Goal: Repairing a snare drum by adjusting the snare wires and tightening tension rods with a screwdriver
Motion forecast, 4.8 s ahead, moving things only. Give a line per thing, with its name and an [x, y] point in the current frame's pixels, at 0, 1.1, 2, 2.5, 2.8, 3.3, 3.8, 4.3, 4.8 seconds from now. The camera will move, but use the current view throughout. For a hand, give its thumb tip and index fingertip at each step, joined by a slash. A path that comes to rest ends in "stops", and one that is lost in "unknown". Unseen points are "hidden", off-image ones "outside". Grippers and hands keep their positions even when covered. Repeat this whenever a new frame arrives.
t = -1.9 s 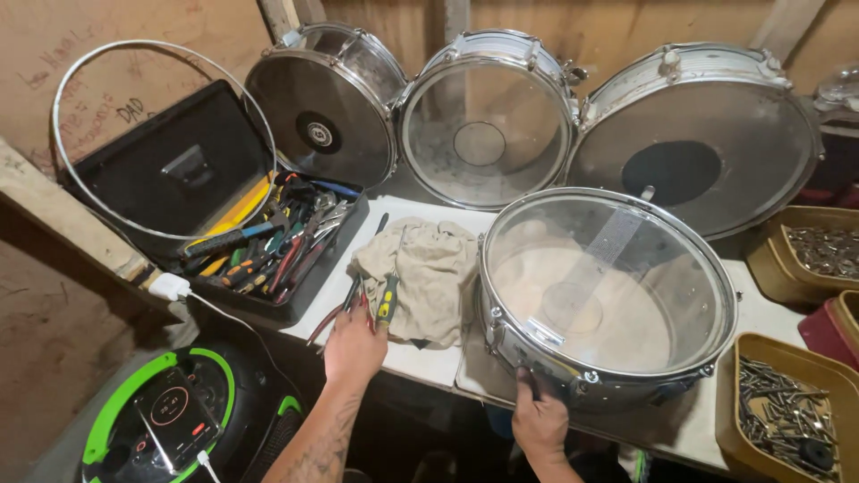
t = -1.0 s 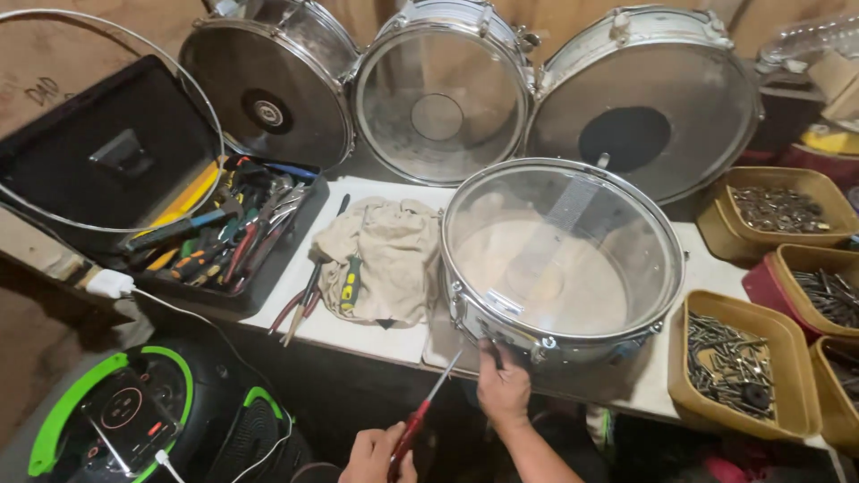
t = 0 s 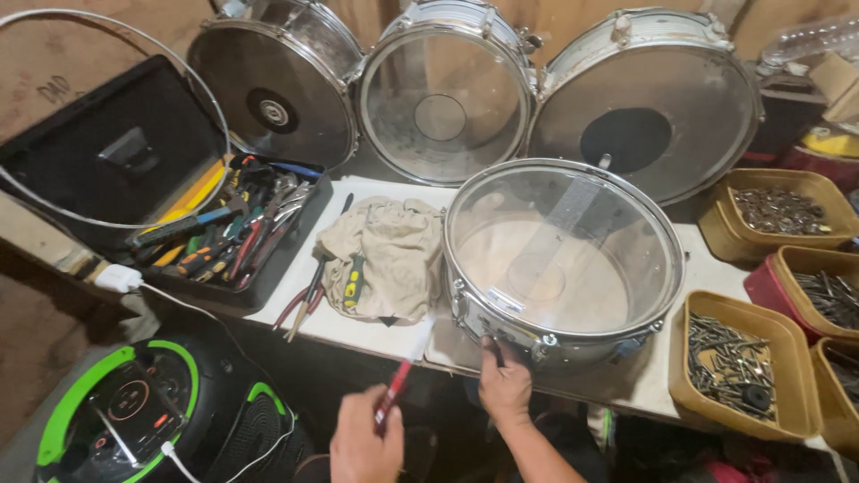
red-handled screwdriver: [401, 373] [433, 401] [452, 406] stops
left hand: [394, 414]/[385, 388] [412, 444]/[419, 423] [427, 460]/[440, 429] [423, 460]/[439, 428] [431, 463]/[442, 431] [444, 442]/[443, 430] [437, 431]/[437, 431] [432, 450]/[429, 426] [435, 436]/[428, 430]

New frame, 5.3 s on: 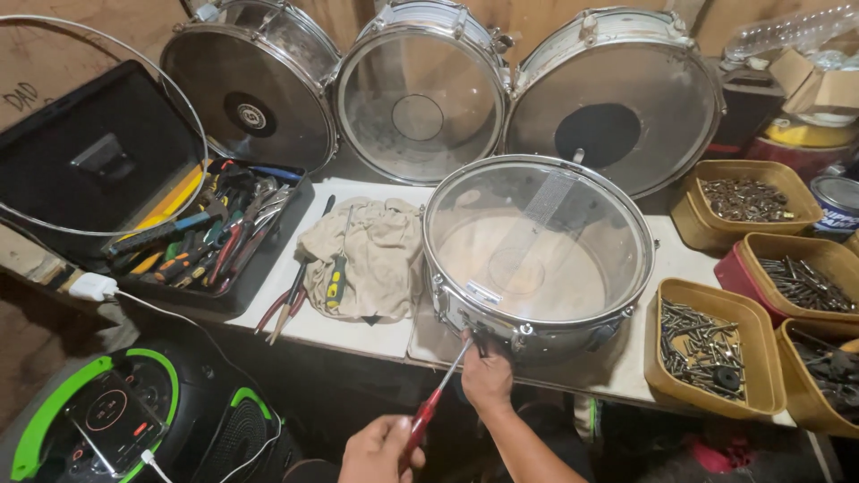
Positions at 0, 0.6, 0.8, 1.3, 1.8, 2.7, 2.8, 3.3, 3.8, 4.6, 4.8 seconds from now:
red-handled screwdriver: [435, 397] [435, 397] [437, 396] [370, 333] [355, 263] stops
green and yellow screwdriver: [338, 260] [338, 260] [338, 260] [338, 260] [340, 258] [448, 349] [455, 347] [433, 349] [307, 252] [404, 418] [405, 416]
small metal drum key: hidden hidden hidden hidden hidden hidden hidden [455, 374] [407, 335] [330, 274] [330, 274]
left hand: [405, 418]/[421, 433] [400, 416]/[421, 446] [415, 427]/[418, 432] [365, 361]/[359, 353] [347, 289]/[334, 283] [470, 369]/[451, 358] [467, 370]/[452, 352] [463, 384]/[455, 365] [345, 269]/[322, 278] [401, 453]/[395, 413] [397, 450]/[395, 413]
right hand: [470, 337]/[464, 335] [470, 335]/[464, 338] [470, 337]/[466, 337] [473, 342]/[476, 366] [473, 342]/[477, 369] [472, 337]/[464, 350] [471, 338]/[463, 349] [468, 341]/[458, 363] [470, 343]/[455, 354] [472, 342]/[460, 334] [470, 341]/[460, 352]

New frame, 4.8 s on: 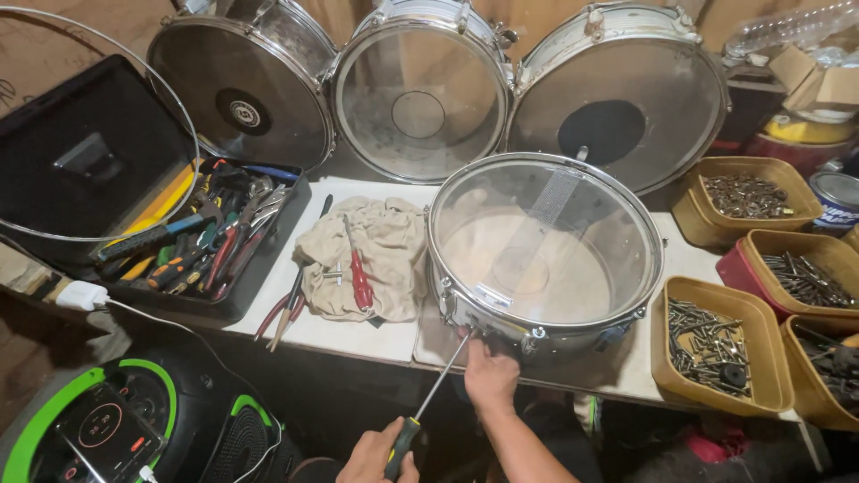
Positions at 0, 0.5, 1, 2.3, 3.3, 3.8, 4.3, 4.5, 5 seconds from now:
left hand: [406, 456]/[402, 418] [400, 448]/[396, 413] [394, 444]/[396, 414] [395, 447]/[392, 440] [410, 444]/[410, 442] [409, 444]/[415, 445] [390, 444]/[412, 439] stops
right hand: [476, 342]/[465, 353] [475, 341]/[471, 376] [476, 339]/[461, 347] [475, 340]/[461, 347] [472, 337]/[463, 333] stops

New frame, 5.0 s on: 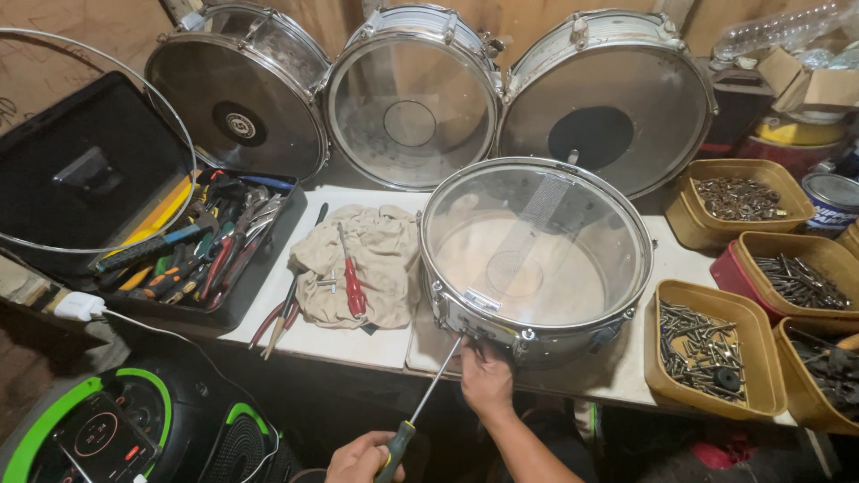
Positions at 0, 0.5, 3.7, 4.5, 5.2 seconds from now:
left hand: [383, 449]/[408, 446] [380, 451]/[400, 445] [370, 447]/[372, 429] [392, 435]/[393, 416] [401, 429]/[423, 428]

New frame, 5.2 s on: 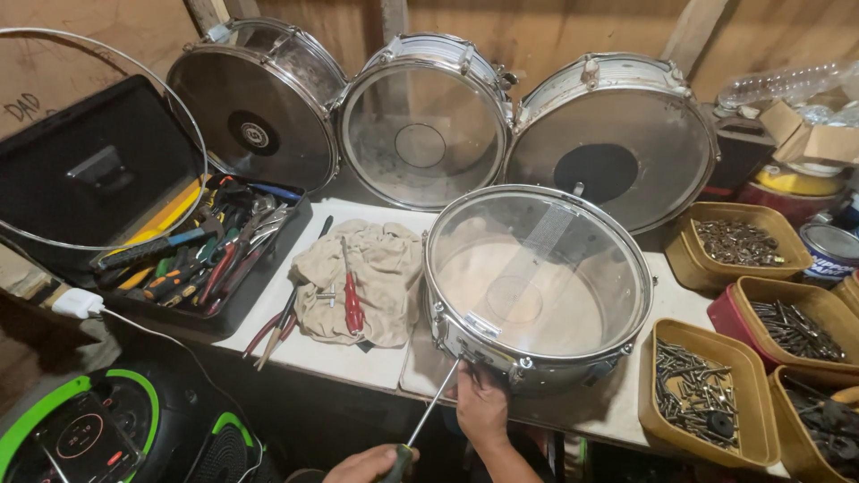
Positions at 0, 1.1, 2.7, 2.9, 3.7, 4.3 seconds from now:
left hand: [394, 452]/[416, 452] [386, 439]/[392, 460] unknown

